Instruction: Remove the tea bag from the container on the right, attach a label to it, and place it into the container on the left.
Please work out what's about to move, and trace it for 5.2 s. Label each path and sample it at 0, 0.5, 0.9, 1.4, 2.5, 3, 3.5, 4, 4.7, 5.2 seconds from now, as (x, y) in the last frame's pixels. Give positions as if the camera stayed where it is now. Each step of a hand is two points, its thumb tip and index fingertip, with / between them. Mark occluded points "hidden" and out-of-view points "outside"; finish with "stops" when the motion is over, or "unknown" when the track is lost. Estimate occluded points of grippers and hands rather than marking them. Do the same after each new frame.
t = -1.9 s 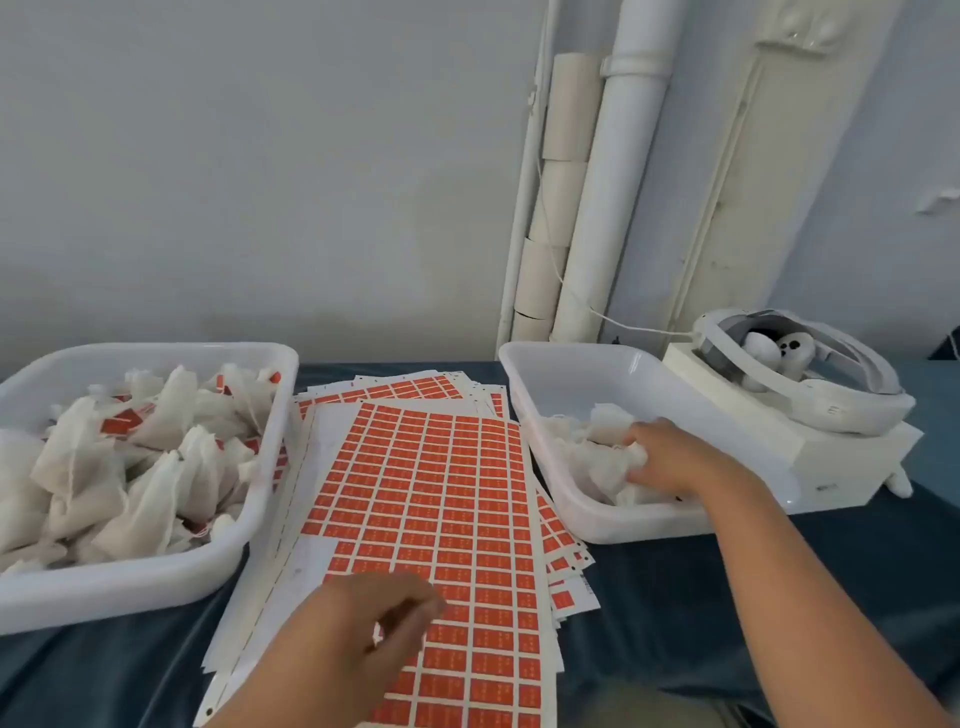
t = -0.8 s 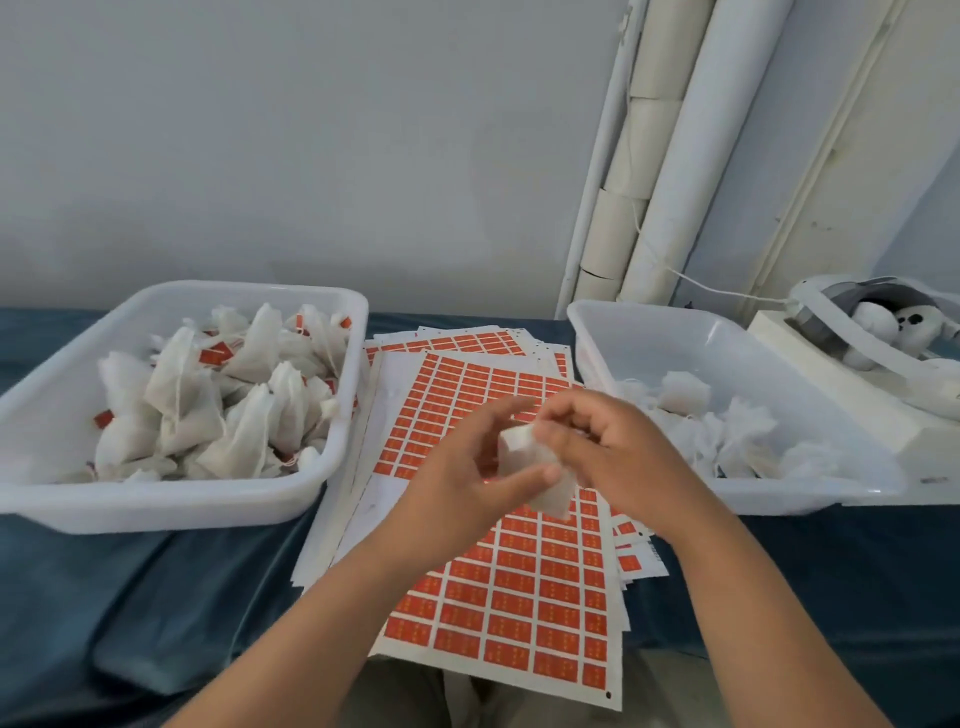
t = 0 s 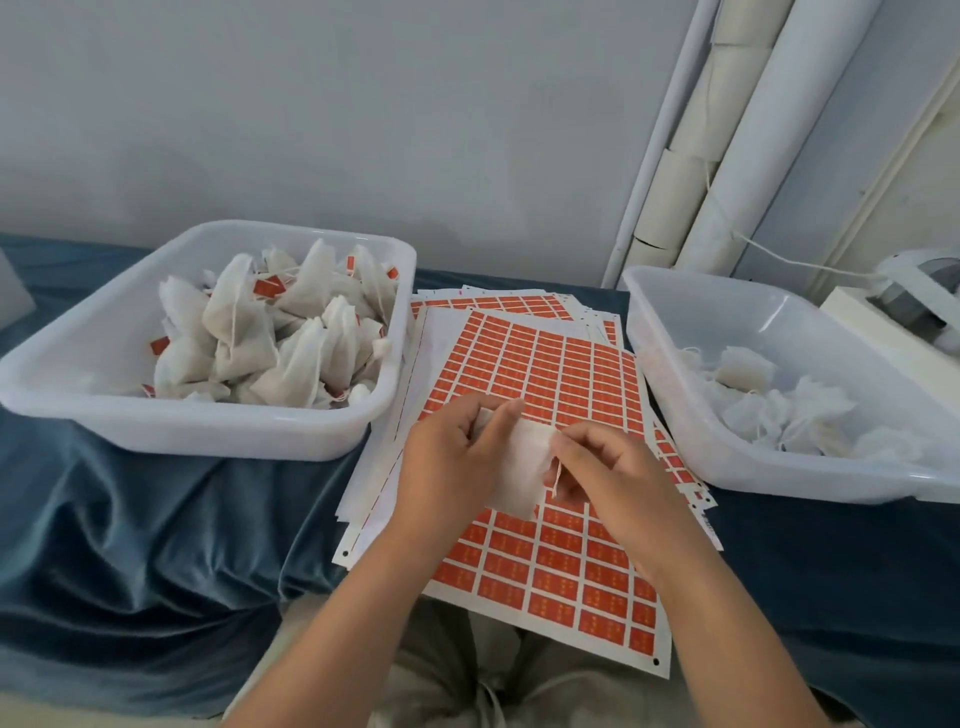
white tea bag: (521, 468) (517, 472) (510, 521) (562, 534) (609, 628) (617, 610) (623, 594) (596, 595) (553, 570) (514, 629)
sheet of red labels: (533, 473) (533, 473) (533, 473) (533, 473) (561, 468) (574, 475) (555, 463) (546, 492) stops
small red label: hidden hidden hidden hidden hidden hidden (559, 442) (544, 438) (526, 459) (560, 498)
left hand: (517, 400)/(512, 435) (545, 428)/(546, 439) (557, 436)/(563, 477) (593, 453)/(586, 486) (487, 447)/(500, 453) (512, 476)/(527, 491) (464, 437)/(475, 464) (536, 445)/(556, 463) (529, 451)/(545, 459) (544, 491)/(551, 509)
right hand: (555, 430)/(545, 439) (579, 451)/(583, 487) (609, 436)/(635, 466) (647, 402)/(629, 408) (514, 459)/(503, 438) (517, 483)/(513, 467) (583, 438)/(568, 452) (572, 434)/(558, 458) (556, 463)/(563, 398) (560, 455)/(557, 423)

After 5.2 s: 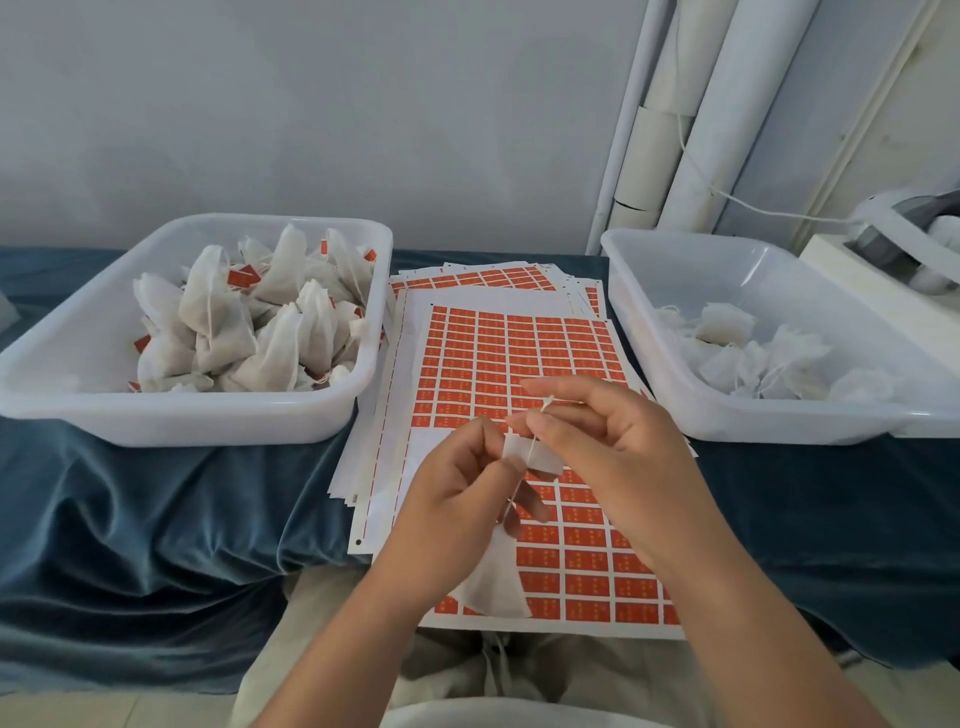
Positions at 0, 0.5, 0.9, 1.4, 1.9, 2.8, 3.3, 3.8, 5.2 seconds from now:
white tea bag: (492, 578) (483, 566) (476, 579) (474, 581) (471, 550) (426, 521) (162, 240) hidden (170, 264)
small red label: (531, 455) (523, 455) (519, 455) (529, 473) (516, 450) (459, 401) (187, 148) hidden hidden
left hand: (516, 450)/(525, 467) (509, 443)/(523, 464) (510, 438)/(527, 477) (529, 451)/(539, 484) (511, 435)/(521, 444) (451, 387)/(458, 399) (170, 126)/(181, 150) (253, 187)/(280, 192) (547, 454)/(556, 473)
right hand: (528, 415)/(522, 384) (525, 413)/(520, 381) (525, 411)/(518, 371) (520, 413)/(513, 373) (511, 410)/(513, 404) (522, 430)/(487, 466) (521, 444)/(495, 481) (640, 354)/(634, 367) (773, 199)/(745, 219)

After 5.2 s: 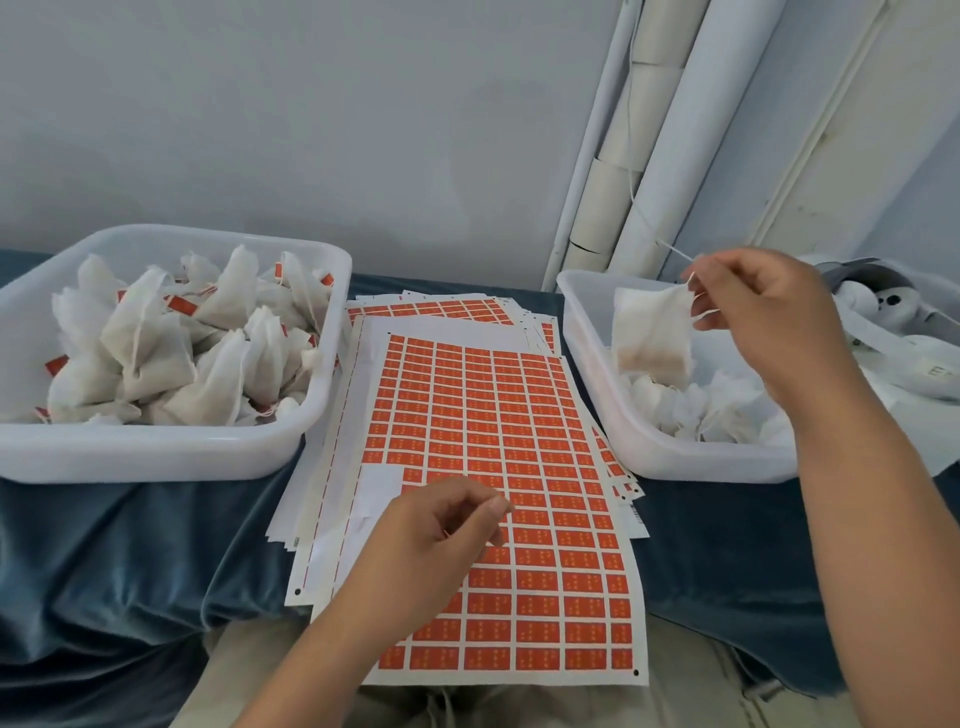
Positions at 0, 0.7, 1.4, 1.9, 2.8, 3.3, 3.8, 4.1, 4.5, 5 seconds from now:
white tea bag: (653, 333) (484, 520) (453, 535) (541, 574) hidden hidden (546, 565) (511, 580) (511, 565) (473, 588)
sheet of red labels: (483, 488) (483, 488) (483, 488) (483, 488) (515, 484) (528, 498) (494, 520) stops
small red label: hidden hidden hidden hidden hidden hidden (507, 443) (480, 448) (424, 446) (476, 503)
left hand: (502, 499)/(511, 517) (503, 486)/(489, 471) (469, 470)/(475, 502) (345, 413)/(352, 419) (455, 506)/(454, 520) (457, 519)/(439, 549) (417, 474)/(374, 399) (469, 459)/(484, 463) (421, 442)/(420, 455) (477, 497)/(466, 512)
right hand: (713, 262)/(689, 278) (543, 440)/(526, 450) (554, 419)/(526, 426) (541, 437)/(538, 457) (444, 499)/(443, 460) (464, 502)/(466, 488) (531, 429)/(527, 449) (513, 436)/(496, 439) (501, 458)/(477, 421) (499, 463)/(482, 463)

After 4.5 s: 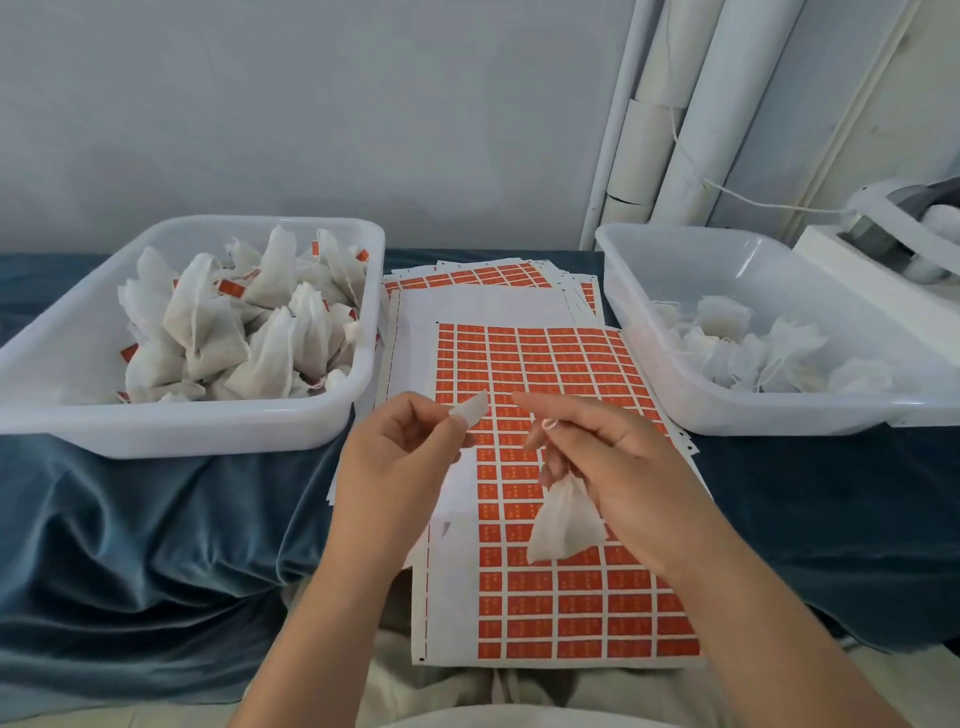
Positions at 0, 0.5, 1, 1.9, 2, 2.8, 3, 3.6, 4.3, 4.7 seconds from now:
white tea bag: (564, 521) (527, 542) (519, 564) (480, 531) (481, 533) (486, 533) (489, 537) (491, 525) (220, 208) (275, 268)
small red label: (470, 408) (525, 462) (534, 484) (521, 459) (522, 461) (512, 454) (512, 450) (513, 440) (229, 120) hidden
left hand: (466, 405)/(466, 417) (525, 455)/(515, 471) (513, 464)/(509, 478) (507, 428)/(514, 434) (510, 431)/(515, 434) (509, 418)/(519, 433) (503, 421)/(518, 432) (503, 421)/(514, 439) (204, 110)/(224, 132) (242, 184)/(265, 220)
right hand: (547, 418)/(521, 381) (546, 419)/(528, 421) (545, 417)/(536, 427) (557, 396)/(539, 401) (558, 397)/(539, 400) (546, 395)/(538, 387) (501, 441)/(500, 439) (527, 431)/(509, 437) (537, 423)/(512, 444) (546, 414)/(534, 438)

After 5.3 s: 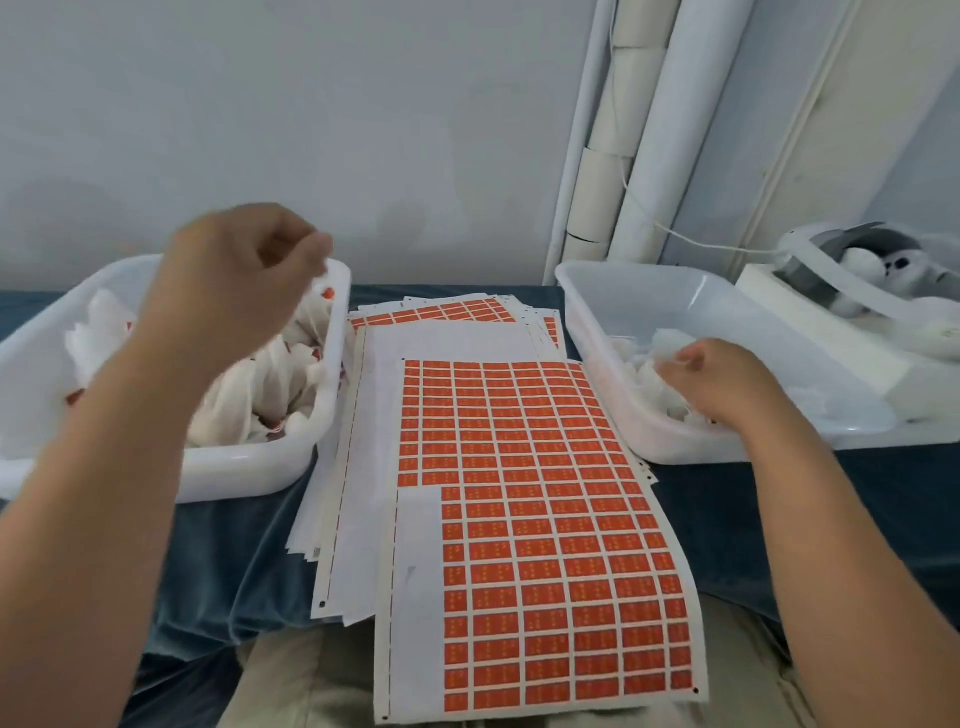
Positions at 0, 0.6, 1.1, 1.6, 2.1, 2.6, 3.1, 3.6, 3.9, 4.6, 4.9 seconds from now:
white tea bag: hidden (663, 342) (514, 553) (469, 510) (469, 543) (560, 535) (551, 559) hidden hidden hidden hidden
sheet of red labels: (513, 518) (513, 518) (513, 518) (513, 518) (513, 518) (513, 518) (528, 522) (537, 513) (543, 525) stops
left hand: (315, 235)/(317, 262) (495, 465)/(508, 481) (564, 548)/(559, 501) (475, 455)/(488, 463) (471, 463)/(486, 503) (403, 434)/(433, 429) (431, 498)/(426, 477) (458, 495)/(468, 501) (460, 517)/(463, 519) (461, 533)/(464, 510) (459, 528)/(462, 516)
right hand: (657, 360)/(669, 359) (705, 310)/(685, 319) (518, 496)/(512, 516) (507, 477)/(500, 491) (550, 443)/(589, 479) (571, 403)/(570, 423) (534, 439)/(522, 473) (461, 501)/(457, 477) (462, 528)/(462, 509) (466, 518)/(462, 493) (475, 498)/(472, 494)

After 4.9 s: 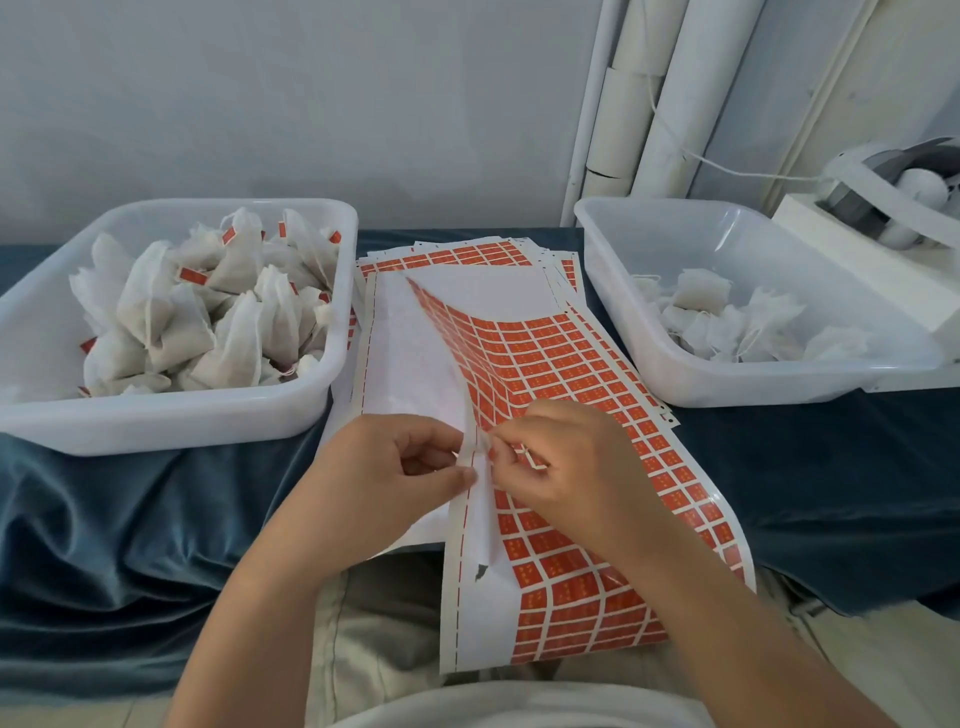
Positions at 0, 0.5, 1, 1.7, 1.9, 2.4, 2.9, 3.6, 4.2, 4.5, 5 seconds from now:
white tea bag: hidden (578, 484) (552, 508) (524, 499) (528, 505) (516, 525) (489, 511) (481, 550) (474, 538) (474, 532) (468, 506)
sheet of red labels: (562, 465) (536, 471) stops
small red label: hidden (520, 395) (469, 387) (507, 425) (522, 433) (532, 446) (518, 437) (487, 437) (502, 452) (500, 451) (480, 447)
left hand: (474, 467)/(477, 455) (432, 419)/(410, 390) (458, 390)/(476, 393) (507, 409)/(531, 421) (507, 423)/(539, 430) (516, 435)/(534, 468) (499, 407)/(516, 454) (505, 437)/(519, 452) (508, 444)/(531, 443) (510, 442)/(526, 450) (476, 413)/(492, 427)
right hand: (490, 437)/(488, 434) (543, 376)/(531, 372) (532, 387)/(505, 362) (515, 390)/(519, 339) (521, 391)/(522, 348) (524, 386)/(525, 351) (529, 381)/(524, 350) (521, 386)/(513, 354) (516, 391)/(508, 362) (508, 397)/(500, 367) (474, 415)/(470, 427)

